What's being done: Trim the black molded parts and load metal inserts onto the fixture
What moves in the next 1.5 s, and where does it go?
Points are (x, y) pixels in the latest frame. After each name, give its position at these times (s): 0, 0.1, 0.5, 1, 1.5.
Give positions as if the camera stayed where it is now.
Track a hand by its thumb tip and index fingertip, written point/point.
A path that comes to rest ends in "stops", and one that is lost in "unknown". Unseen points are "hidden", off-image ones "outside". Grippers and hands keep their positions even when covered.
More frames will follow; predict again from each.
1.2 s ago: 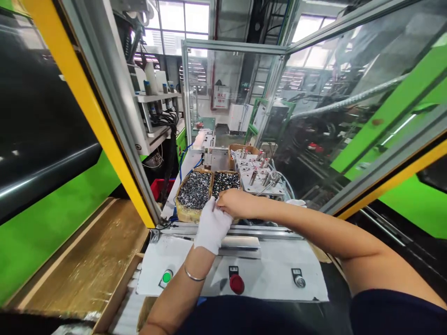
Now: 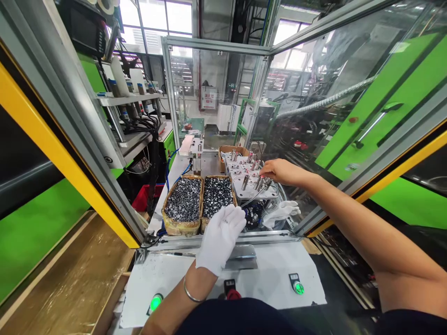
right hand: (264, 175)/(259, 179) (265, 176)/(261, 181) (268, 177)/(261, 179) (264, 173)/(261, 174) (263, 163)/(260, 158)

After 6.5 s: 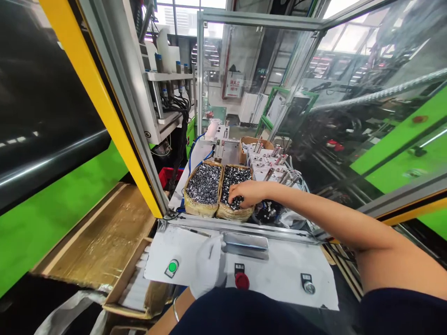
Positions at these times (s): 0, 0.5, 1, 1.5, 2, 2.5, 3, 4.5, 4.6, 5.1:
handful of small dark metal inserts: (233, 200) (236, 198) (235, 191) (238, 189) (240, 190) (238, 191) (240, 190) (242, 186) stops
right hand: (243, 206)/(231, 206) (246, 205)/(233, 201) (241, 200)/(236, 197) (239, 180)/(235, 184) (269, 152)/(264, 154) (268, 153)/(263, 154) (240, 179)/(239, 180) (267, 162)/(263, 163) (266, 164)/(263, 164) (248, 174)/(245, 175)

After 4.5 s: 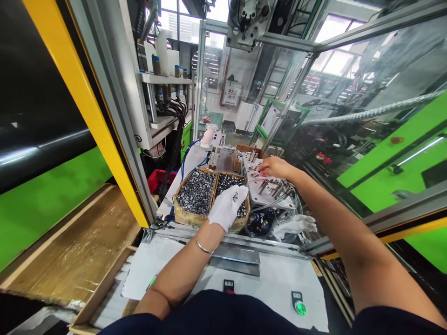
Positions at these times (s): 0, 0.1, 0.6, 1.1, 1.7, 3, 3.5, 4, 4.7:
left hand: (237, 188)/(237, 186) (236, 188)/(236, 185) (229, 181)/(234, 184) (239, 187)/(238, 184) (243, 185)/(240, 188) (240, 192)/(242, 187) (230, 184)/(239, 185) (238, 188)/(239, 185) (243, 199)/(240, 191)
right hand: (261, 172)/(257, 173) (260, 174)/(257, 174) (242, 184)/(239, 184) (256, 167)/(251, 167) (267, 172)/(264, 175) (277, 179)/(272, 179) (260, 173)/(259, 174) (251, 183)/(249, 184) (270, 189)/(276, 190)

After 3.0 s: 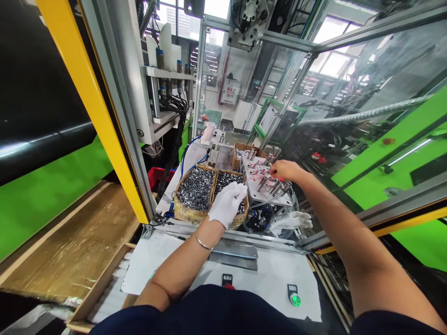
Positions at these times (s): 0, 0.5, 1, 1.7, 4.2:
left hand: (239, 189)/(241, 184) (229, 181)/(238, 182) (238, 184)/(238, 182) (242, 195)/(239, 188) unknown
right hand: (275, 177)/(269, 176) (259, 170)/(257, 172) (250, 180)/(248, 182) (268, 186)/(273, 187) outside

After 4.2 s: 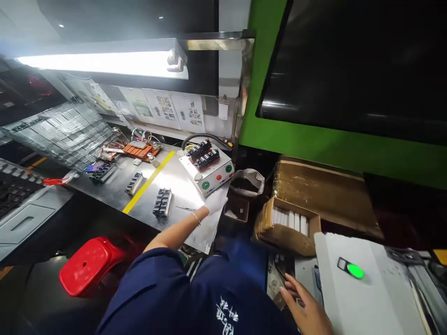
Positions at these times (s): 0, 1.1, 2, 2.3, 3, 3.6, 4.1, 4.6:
black molded plastic part: (159, 201) (155, 204) (146, 263) (144, 278) (146, 281) (145, 281) stops
small round whitish pad: (198, 177) (198, 177) (197, 180) (178, 214) hidden hidden hidden hidden
left hand: (228, 196)/(226, 191) (162, 214)/(154, 216) unknown
right hand: (284, 289)/(282, 278) (212, 185)/(213, 185) (191, 178)/(199, 174) (175, 214)/(181, 210) (141, 267)/(148, 260) (141, 265)/(148, 258) (144, 266)/(150, 259) (151, 271)/(158, 265)

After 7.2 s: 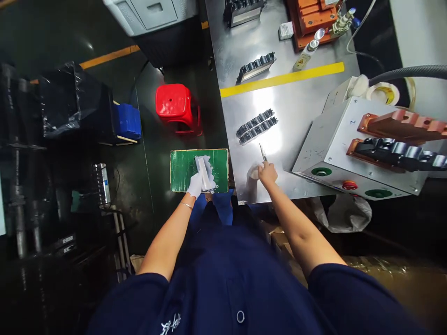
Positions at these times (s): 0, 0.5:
left hand: (203, 166)/(209, 169) (217, 182)/(220, 178)

